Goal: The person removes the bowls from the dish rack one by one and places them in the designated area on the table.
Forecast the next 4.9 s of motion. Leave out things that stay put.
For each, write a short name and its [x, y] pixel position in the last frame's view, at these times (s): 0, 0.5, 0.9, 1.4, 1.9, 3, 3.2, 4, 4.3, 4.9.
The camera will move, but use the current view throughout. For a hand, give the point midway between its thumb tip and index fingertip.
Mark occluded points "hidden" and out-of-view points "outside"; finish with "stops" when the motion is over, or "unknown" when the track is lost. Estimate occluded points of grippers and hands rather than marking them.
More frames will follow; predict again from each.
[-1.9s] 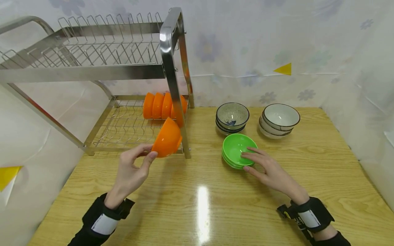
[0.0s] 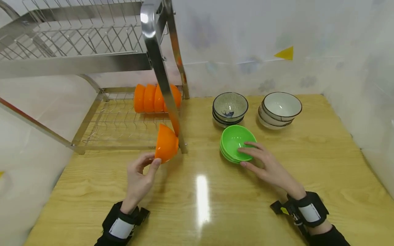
orange plastic bowl: [167, 143] [160, 137] [152, 128] [140, 126] [167, 138] [272, 138] [283, 139] [283, 145] stops
orange plastic bowl: [139, 98] [139, 98] [139, 98] [139, 98] [139, 98] [139, 98] [139, 98] [139, 98] [139, 99] [130, 97]
left hand: [162, 157] [155, 151] [146, 141] [137, 143] [161, 164] [163, 133] [145, 120] [138, 99] [139, 102] [127, 101]
right hand: [242, 159] [240, 157] [241, 156] [243, 153] [244, 150] [274, 160] [283, 159] [284, 165] [281, 163] [279, 160]

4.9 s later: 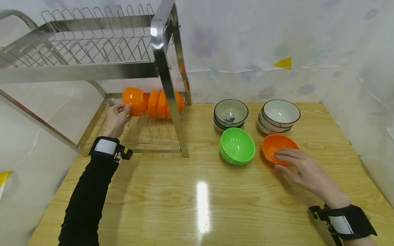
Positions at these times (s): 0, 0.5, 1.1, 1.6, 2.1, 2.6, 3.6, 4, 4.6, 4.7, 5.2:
orange plastic bowl: [135, 102] [131, 103] [136, 116] [152, 140] [165, 161] [197, 169] [235, 158] [264, 145] [282, 143] [284, 144] [283, 148]
left hand: [132, 105] [126, 110] [131, 130] [140, 156] [159, 179] [190, 189] [196, 164] [179, 152] [169, 145] [168, 144] [159, 130]
right hand: [278, 164] [276, 162] [273, 161] [270, 161] [256, 165] [231, 176] [250, 176] [274, 167] [285, 163] stops

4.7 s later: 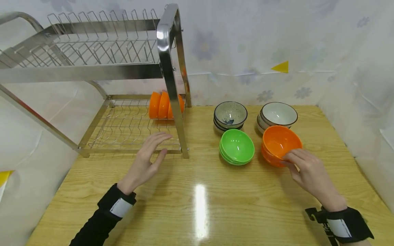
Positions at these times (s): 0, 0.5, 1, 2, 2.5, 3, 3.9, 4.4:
orange plastic bowl: [154, 105] [154, 105] [154, 105] [153, 106] [146, 105] [153, 114] [161, 141] [166, 152]
left hand: [170, 144] [160, 130] [152, 111] [151, 107] [142, 108] [145, 124] [149, 154] [152, 164]
right hand: [283, 162] [281, 164] [278, 159] [277, 159] [277, 160] [276, 158] [275, 160] [271, 161]

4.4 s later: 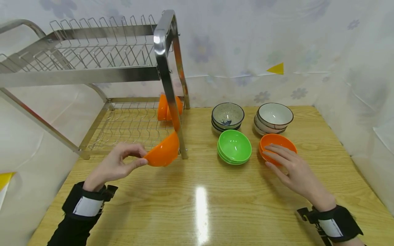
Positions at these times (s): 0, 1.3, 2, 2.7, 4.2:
orange plastic bowl: [163, 151] [205, 151] [217, 155] [238, 149] [282, 145]
left hand: [150, 164] [196, 170] [206, 169] [204, 157] [177, 144]
right hand: [268, 160] [241, 164] [233, 168] [252, 165] [287, 163]

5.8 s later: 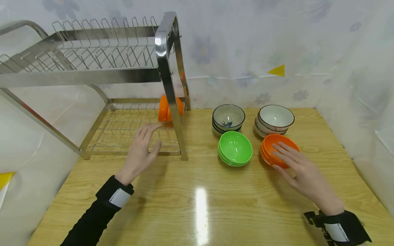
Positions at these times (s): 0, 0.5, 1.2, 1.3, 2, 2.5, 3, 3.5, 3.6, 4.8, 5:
orange plastic bowl: [163, 109] [163, 109] [163, 109] [163, 109] [163, 109] [163, 109] [163, 109] [164, 109] [164, 109] [154, 118] [152, 121]
left hand: [163, 134] [161, 128] [166, 130] [167, 130] [169, 131] [164, 122] [162, 113] [162, 112] [160, 113] [148, 126] [146, 131]
right hand: [275, 160] [268, 160] [261, 161] [261, 161] [259, 162] [257, 162] stops

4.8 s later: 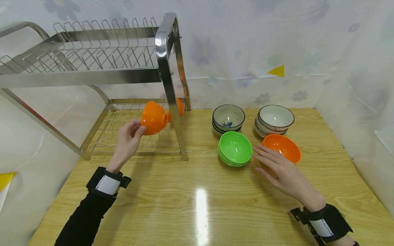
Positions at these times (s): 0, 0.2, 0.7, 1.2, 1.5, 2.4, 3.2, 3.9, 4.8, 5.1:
orange plastic bowl: [154, 118] [153, 122] [159, 134] [165, 149] [163, 151] [195, 154] [204, 151] [205, 150] [218, 150] [228, 147]
left hand: [148, 126] [146, 131] [152, 142] [157, 154] [161, 158] [194, 169] [206, 164] [207, 164] [218, 169] [213, 161]
right hand: [257, 163] [256, 163] [255, 162] [254, 162] [255, 163] [241, 164] [225, 168] [223, 164] [231, 166] [240, 164]

